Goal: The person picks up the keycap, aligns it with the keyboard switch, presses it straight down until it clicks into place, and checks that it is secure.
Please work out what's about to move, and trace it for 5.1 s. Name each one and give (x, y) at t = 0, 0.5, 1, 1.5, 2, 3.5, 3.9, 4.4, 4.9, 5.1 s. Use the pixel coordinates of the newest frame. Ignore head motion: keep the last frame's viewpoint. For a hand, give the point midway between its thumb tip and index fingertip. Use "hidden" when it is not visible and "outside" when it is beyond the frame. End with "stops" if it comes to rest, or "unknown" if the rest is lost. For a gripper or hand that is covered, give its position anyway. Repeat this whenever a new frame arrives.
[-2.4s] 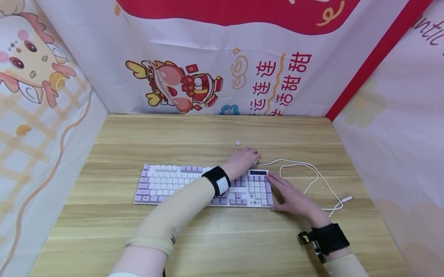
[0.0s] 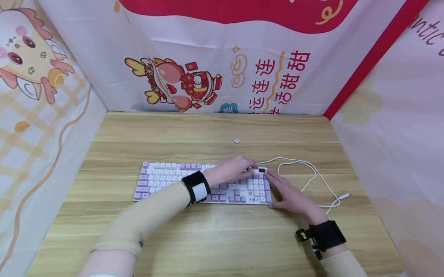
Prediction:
left hand: (253, 171) (255, 196) (251, 199) stops

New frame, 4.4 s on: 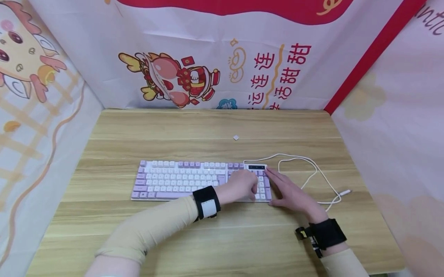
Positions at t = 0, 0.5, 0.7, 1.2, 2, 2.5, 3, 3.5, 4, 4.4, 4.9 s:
small square white keycap: (236, 138) (236, 138) (236, 138) (236, 138) (236, 138) (236, 138) (236, 138) (236, 138) (237, 143) (238, 147) (239, 152)
left hand: (251, 196) (251, 195) (251, 195) (250, 196) (250, 196) (249, 196) (249, 193) (245, 163) (234, 139) (231, 144) (238, 153)

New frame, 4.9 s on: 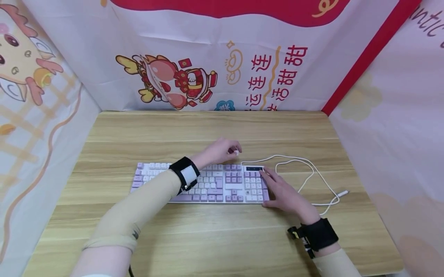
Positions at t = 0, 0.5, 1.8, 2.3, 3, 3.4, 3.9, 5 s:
small square white keycap: (237, 153) (242, 162) (248, 189) (248, 191) hidden hidden hidden hidden
left hand: (236, 154) (241, 163) (247, 190) (247, 194) (246, 194) (246, 192) (243, 191) (247, 195)

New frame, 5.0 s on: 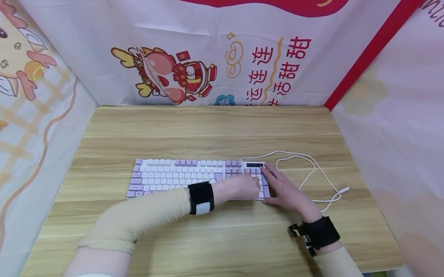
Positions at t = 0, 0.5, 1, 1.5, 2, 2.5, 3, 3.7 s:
left hand: (248, 192) (248, 190) (245, 189) (244, 189) (246, 190) (241, 184) (247, 186) (247, 179)

